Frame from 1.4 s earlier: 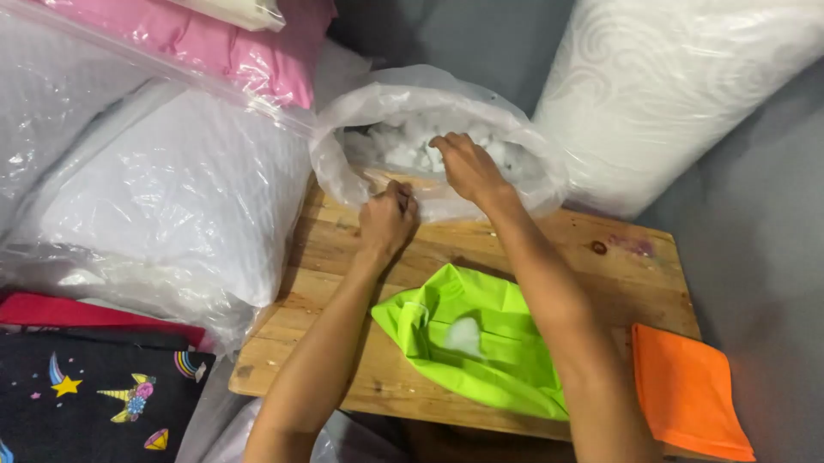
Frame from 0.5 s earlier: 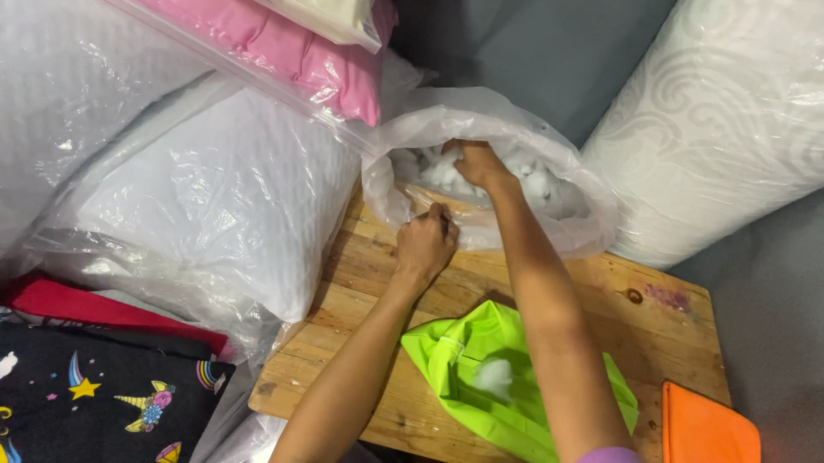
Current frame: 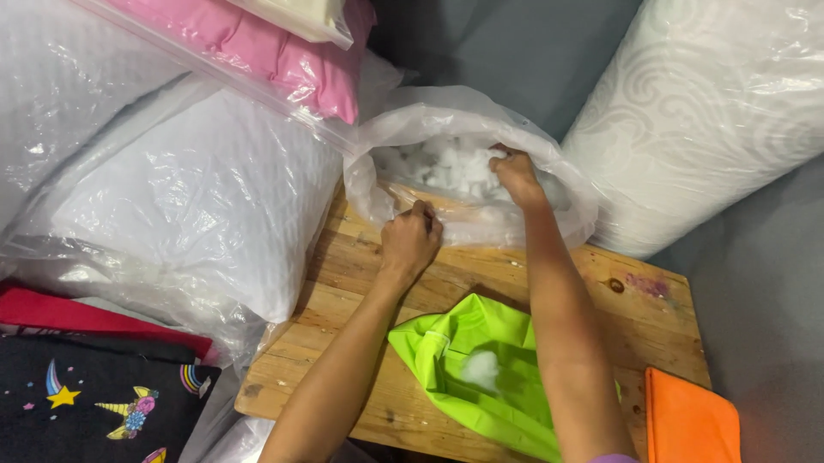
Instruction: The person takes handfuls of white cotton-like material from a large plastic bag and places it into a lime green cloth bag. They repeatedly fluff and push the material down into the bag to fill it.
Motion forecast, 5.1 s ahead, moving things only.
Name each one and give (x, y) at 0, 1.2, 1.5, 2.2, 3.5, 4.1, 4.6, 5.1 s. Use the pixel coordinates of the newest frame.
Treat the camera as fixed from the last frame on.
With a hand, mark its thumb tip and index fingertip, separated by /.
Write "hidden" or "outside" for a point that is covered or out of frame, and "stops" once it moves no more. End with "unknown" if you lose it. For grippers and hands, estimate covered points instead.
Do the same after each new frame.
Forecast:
lime green cloth bag: (492, 376) (492, 376) (492, 376) (492, 376) (524, 394) (516, 388) (576, 446) (576, 446)
handful of white cotton stuffing: (479, 170) (487, 170) (490, 165) (503, 202) (620, 373) (594, 376) (608, 371) (647, 389)
left hand: (435, 220)/(427, 216) (434, 220)/(426, 216) (433, 219)/(425, 215) (450, 212)/(459, 210) (525, 391)/(534, 366) (474, 373)/(466, 351) (587, 424)/(576, 383) (544, 399)/(553, 374)
right hand: (486, 162)/(491, 152) (502, 159)/(513, 157) (520, 149)/(515, 143) (547, 174)/(531, 173) (618, 378)/(595, 365) (597, 381)/(574, 368) (587, 379)/(563, 362) (623, 394)/(592, 373)

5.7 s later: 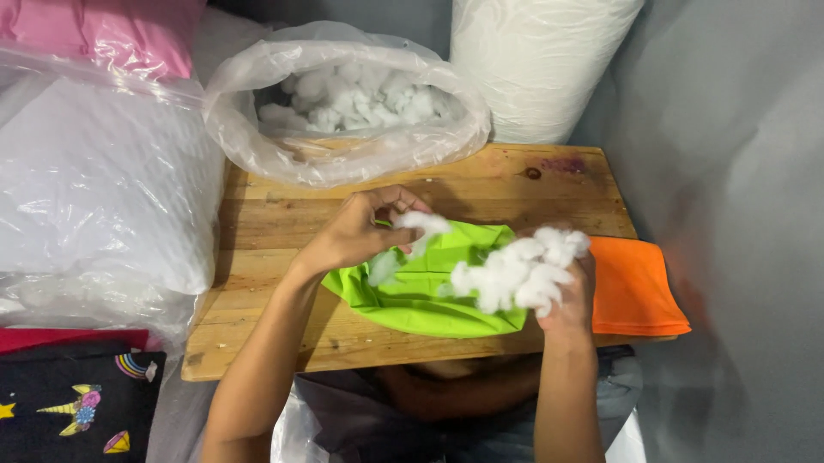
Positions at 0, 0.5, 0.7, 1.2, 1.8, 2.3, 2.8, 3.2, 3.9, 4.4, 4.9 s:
handful of white cotton stuffing: (521, 270) (493, 275) (475, 273) (480, 273) (553, 282) (504, 284) (538, 276) (545, 269) (522, 268) (497, 265) (486, 265)
left hand: (423, 237)/(430, 212) (444, 227)/(439, 196) (451, 227)/(448, 199) (449, 218)/(438, 204) (438, 289)/(442, 259) (466, 257)/(470, 225) (439, 216)/(444, 211) (421, 193)/(437, 199) (385, 179)/(398, 181) (388, 177)/(401, 183) (396, 184)/(408, 187)
right hand: (535, 247)/(508, 239) (505, 226)/(478, 217) (479, 233)/(465, 209) (488, 233)/(480, 234) (534, 250)/(520, 241) (488, 234)/(473, 220) (541, 249)/(495, 209) (549, 245)/(520, 219) (553, 232)/(534, 224) (507, 240)/(501, 223) (489, 258)/(492, 223)

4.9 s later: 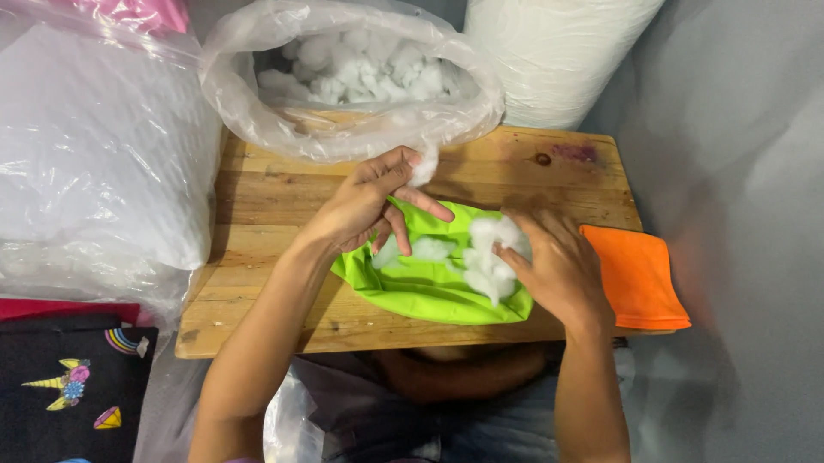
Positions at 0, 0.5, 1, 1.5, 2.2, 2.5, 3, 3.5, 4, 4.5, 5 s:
left hand: (406, 166)/(419, 170) (429, 185)/(441, 186) (429, 184)/(446, 185) (431, 184)/(436, 196) (432, 195)/(436, 202) (440, 208)/(435, 221) (427, 266)/(437, 262) (423, 262)/(435, 259) (422, 262)/(435, 260) (427, 267)/(436, 265) (426, 268)/(431, 266)
right hand: (499, 249)/(503, 212) (435, 234)/(438, 215) (423, 214)/(420, 219) (494, 368)/(494, 355) (478, 412)/(475, 412) (508, 373)/(505, 367) (553, 267)/(564, 254) (573, 256)/(583, 238) (560, 235)/(563, 209) (546, 233)/(557, 213) (566, 214)/(586, 187)

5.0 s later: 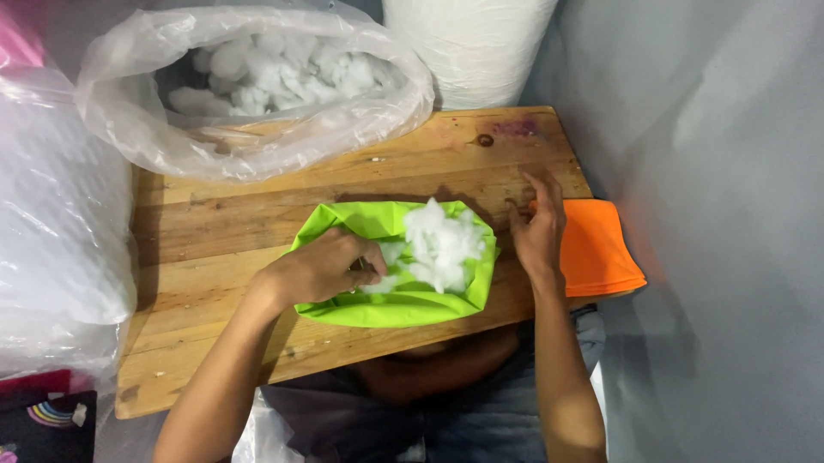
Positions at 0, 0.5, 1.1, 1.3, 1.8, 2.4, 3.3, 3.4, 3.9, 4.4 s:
lime green cloth bag: (397, 265) (397, 265) (397, 265) (392, 269) (393, 257) (390, 263) (386, 270) (386, 268) (383, 270) (370, 272)
left hand: (372, 282)/(379, 277) (372, 284)/(380, 281) (373, 295)/(374, 290) (345, 247)/(344, 222) (335, 228)/(317, 223) (331, 233)/(312, 226) (331, 238)/(318, 229) (336, 240)/(323, 231) (337, 242)/(326, 231) (301, 224)/(287, 211)
right hand: (512, 198)/(527, 168) (516, 172)/(527, 99) (490, 258)/(548, 188) (447, 309)/(505, 257) (342, 265)/(338, 259) (341, 284)/(333, 281) (327, 287)/(329, 263) (325, 295)/(319, 284) (325, 296)/(318, 271) (317, 300)/(317, 267)

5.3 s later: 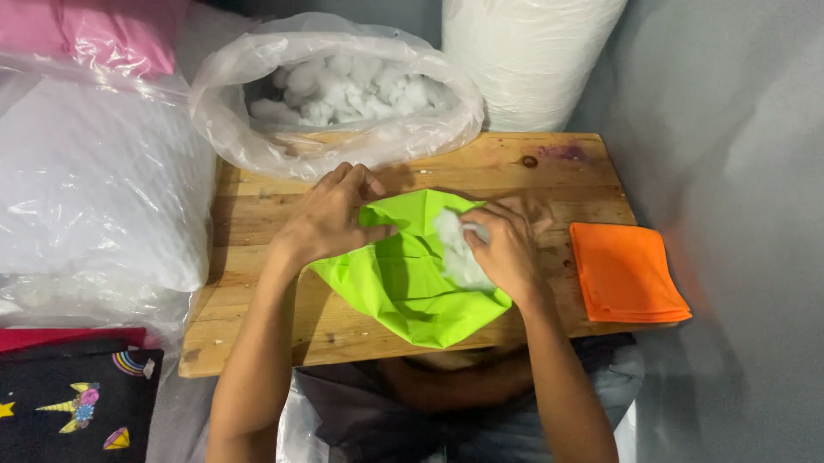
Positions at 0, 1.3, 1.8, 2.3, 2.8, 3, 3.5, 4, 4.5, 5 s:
lime green cloth bag: (415, 268) (440, 284) stops
handful of white cotton stuffing: (463, 250) (469, 268) (478, 265) (467, 274) (474, 266) (478, 262) (470, 268) (482, 267) (476, 275) (473, 251)
left hand: (389, 231)/(376, 194) (407, 227)/(411, 212) (384, 226)/(395, 210) (414, 246)/(413, 248) (398, 254)/(402, 252) (399, 242)/(404, 250) (450, 256)/(456, 239) (391, 228)/(398, 231) (395, 253)/(403, 260) (438, 242)/(445, 233)
right hand: (467, 231)/(458, 220) (484, 274)/(466, 224) (494, 270)/(479, 247) (486, 282)/(462, 268) (487, 277)/(465, 221) (487, 263)/(480, 234) (472, 266)/(466, 244) (496, 265)/(484, 246) (489, 274)/(463, 241) (483, 246)/(486, 232)

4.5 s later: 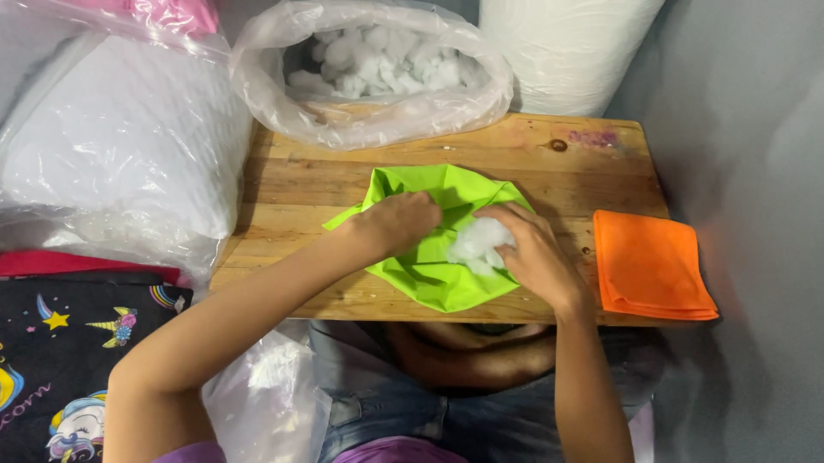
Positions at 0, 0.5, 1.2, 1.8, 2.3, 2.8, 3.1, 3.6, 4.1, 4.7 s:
handful of white cotton stuffing: (482, 244) (481, 221) (474, 228) (505, 213) (488, 224) (469, 218) (473, 222) (494, 236) (521, 213) (487, 226)
left hand: (411, 223)/(418, 231) (450, 212)/(458, 204) (465, 197)/(469, 195) (417, 239)/(421, 239) (441, 257)/(459, 180) (445, 194)/(443, 181) (459, 207)/(463, 198) (418, 138)/(416, 118) (426, 249)/(436, 225) (475, 261)/(467, 190)
right hand: (498, 247)/(473, 212) (494, 219)/(498, 205) (461, 239)/(469, 187) (495, 222)/(508, 192) (468, 232)/(483, 206) (485, 239)/(491, 220) (453, 254)/(471, 184) (489, 230)/(491, 217) (520, 203)/(546, 184) (492, 204)/(496, 197)

